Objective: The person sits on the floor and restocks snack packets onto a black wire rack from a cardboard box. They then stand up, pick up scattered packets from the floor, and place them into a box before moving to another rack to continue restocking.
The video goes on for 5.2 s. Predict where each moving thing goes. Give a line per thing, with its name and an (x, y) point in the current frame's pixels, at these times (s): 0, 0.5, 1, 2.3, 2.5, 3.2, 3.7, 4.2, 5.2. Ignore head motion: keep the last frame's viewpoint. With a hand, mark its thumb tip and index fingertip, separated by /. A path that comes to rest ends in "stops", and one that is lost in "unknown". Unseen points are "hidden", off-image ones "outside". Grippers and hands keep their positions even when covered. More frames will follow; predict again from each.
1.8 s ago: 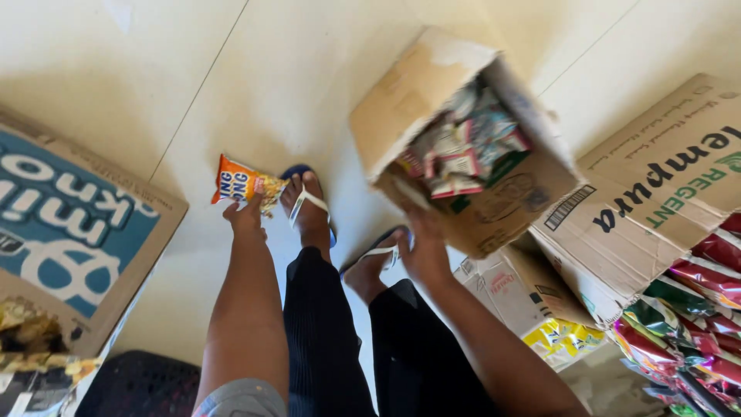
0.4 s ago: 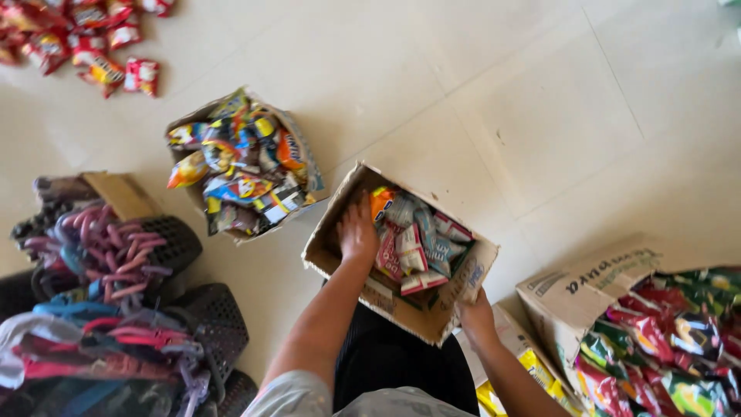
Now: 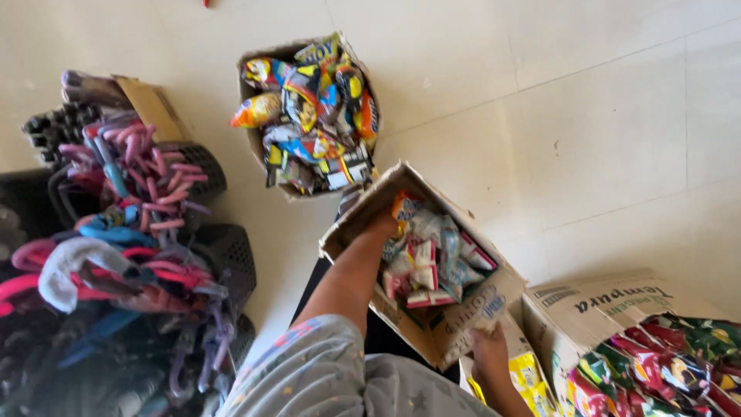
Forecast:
small brown cardboard box: (423, 264) (432, 241) (431, 250) (410, 261) (403, 254) (411, 265) (435, 249) (425, 243) (406, 244)
orange Ding Dong snack packet: (403, 210) (413, 177) (413, 177) (413, 177) (413, 177) (413, 177) (413, 177) (413, 177) hidden
blue, red and yellow snack packet: hidden hidden hidden (378, 171) (404, 209) (407, 180) (417, 228) stops
black and yellow snack packet: (301, 101) (301, 101) (301, 101) (301, 101) (301, 101) (301, 101) (307, 96) (352, 135) (387, 210)
left hand: (405, 231)/(387, 201) (344, 151)/(340, 145) (317, 158)/(322, 130) (378, 179)/(378, 164) (397, 210)/(390, 200) (407, 177)/(408, 162) (343, 124)/(325, 91) (364, 151)/(361, 125) (402, 230)/(403, 206)
right hand: (471, 333)/(481, 316) (452, 311)/(465, 298) (448, 317)/(463, 308) (432, 325)/(445, 313) (427, 323)/(441, 309) (439, 330)/(451, 317) (447, 320)/(463, 309) (443, 311)/(456, 301) (439, 314)/(451, 299)

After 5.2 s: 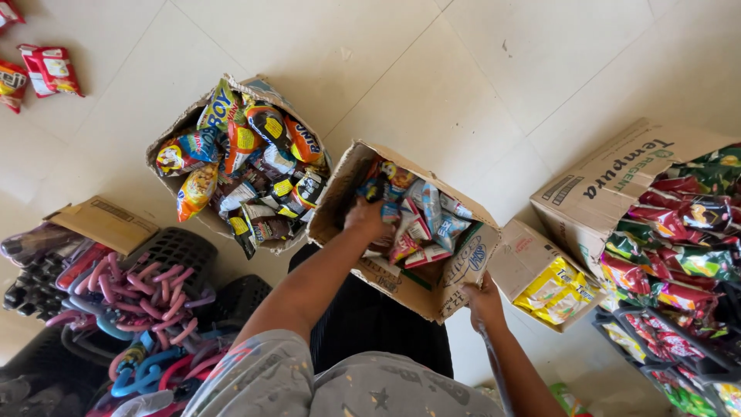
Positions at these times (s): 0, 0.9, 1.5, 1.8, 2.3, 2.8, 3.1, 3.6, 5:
small brown cardboard box: (403, 232) (444, 229) (504, 241) stops
blue Milky Knots carton of snacks: (240, 164) (240, 164) (240, 164) (240, 164) (258, 164) (302, 144) (395, 122) (536, 143) (613, 182)
black and yellow snack packet: (370, 197) (432, 205) hidden hidden hidden hidden hidden hidden hidden
left hand: (392, 229)/(382, 203) (367, 300)/(353, 272) (392, 310)/(379, 274) (382, 298)/(367, 270) (371, 291)/(356, 268) (391, 278)/(374, 257) (413, 277)/(392, 255) (422, 271)/(403, 251) (446, 169)/(434, 150)
right hand: (463, 288)/(468, 266) (477, 275)/(485, 265) (464, 246)/(465, 242) (380, 177)/(387, 184) (337, 140)/(338, 138) (399, 131)/(397, 133) (479, 144)/(476, 144) (579, 195)/(576, 196) (475, 368)/(467, 364)

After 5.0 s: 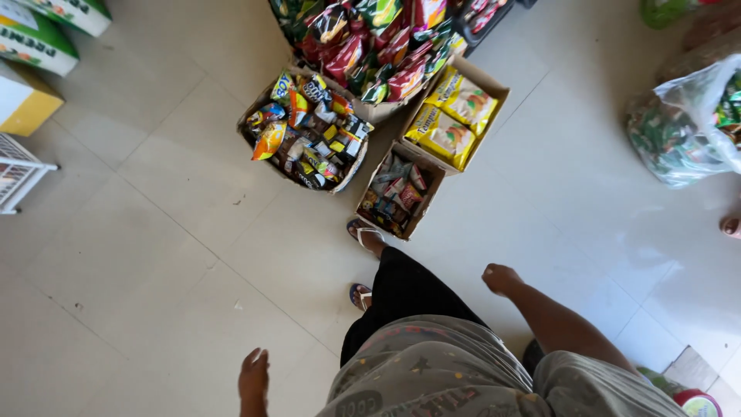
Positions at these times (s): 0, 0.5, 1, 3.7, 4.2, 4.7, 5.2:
right hand: (484, 274)/(485, 274) (511, 306)/(513, 303) (532, 320)/(531, 320) unknown

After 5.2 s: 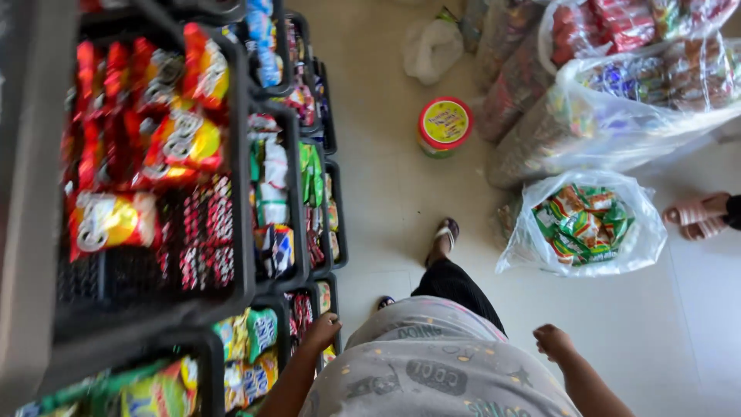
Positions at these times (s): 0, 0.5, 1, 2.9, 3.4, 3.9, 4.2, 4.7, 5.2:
green and black EC snack packet: (447, 17) (447, 17) (447, 17) (448, 17) (453, 25) outside outside (380, 14) (367, 38)
left hand: (342, 322)/(335, 316) (338, 242)/(337, 244) (349, 178)/(347, 182) unknown
right hand: (531, 331)/(533, 333) (594, 202)/(598, 204) (522, 84)/(522, 84) (457, 35)/(459, 34) (458, 37)/(460, 40) outside outside outside (403, 28)/(355, 45)

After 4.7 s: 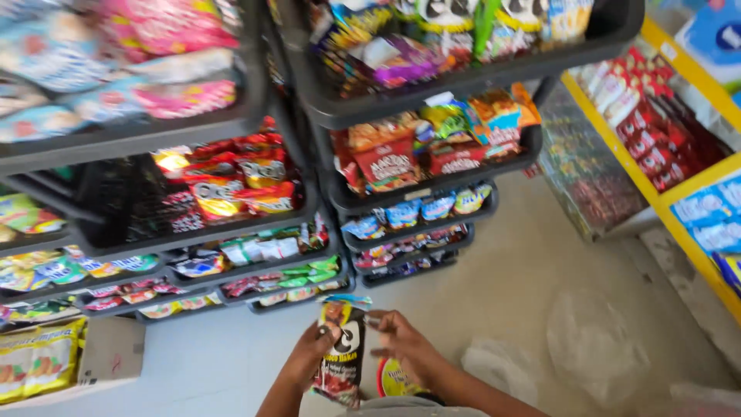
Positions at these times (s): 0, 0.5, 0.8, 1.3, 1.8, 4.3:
green and black EC snack packet: (342, 350) (274, 350) (307, 297) (564, 131) outside hidden
left hand: (340, 331)/(346, 322) (283, 330)/(272, 311) (276, 306)/(283, 256) (406, 93)/(408, 36) outside outside
right hand: (384, 337)/(383, 327) (295, 385)/(291, 328) (325, 316)/(324, 268) (545, 170)/(560, 156) (454, 8)/outside (386, 146)/(384, 133)

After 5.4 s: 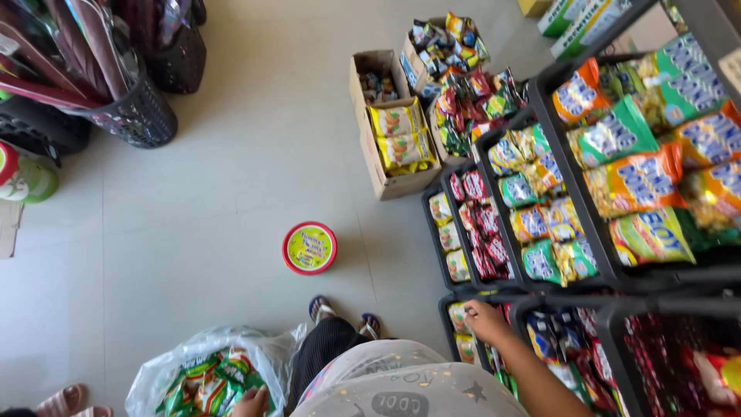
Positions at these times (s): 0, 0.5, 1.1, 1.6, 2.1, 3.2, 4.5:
small brown cardboard box: (379, 81) (379, 81) (379, 81) (379, 81) (379, 81) (379, 81) (363, 4)
right hand: (464, 316)/(465, 307) (435, 299)/(436, 304) (433, 238)/(434, 240) (422, 190)/(425, 191) (378, 129)/(381, 133) (332, 74)/(353, 89) (283, 111)/(282, 128)

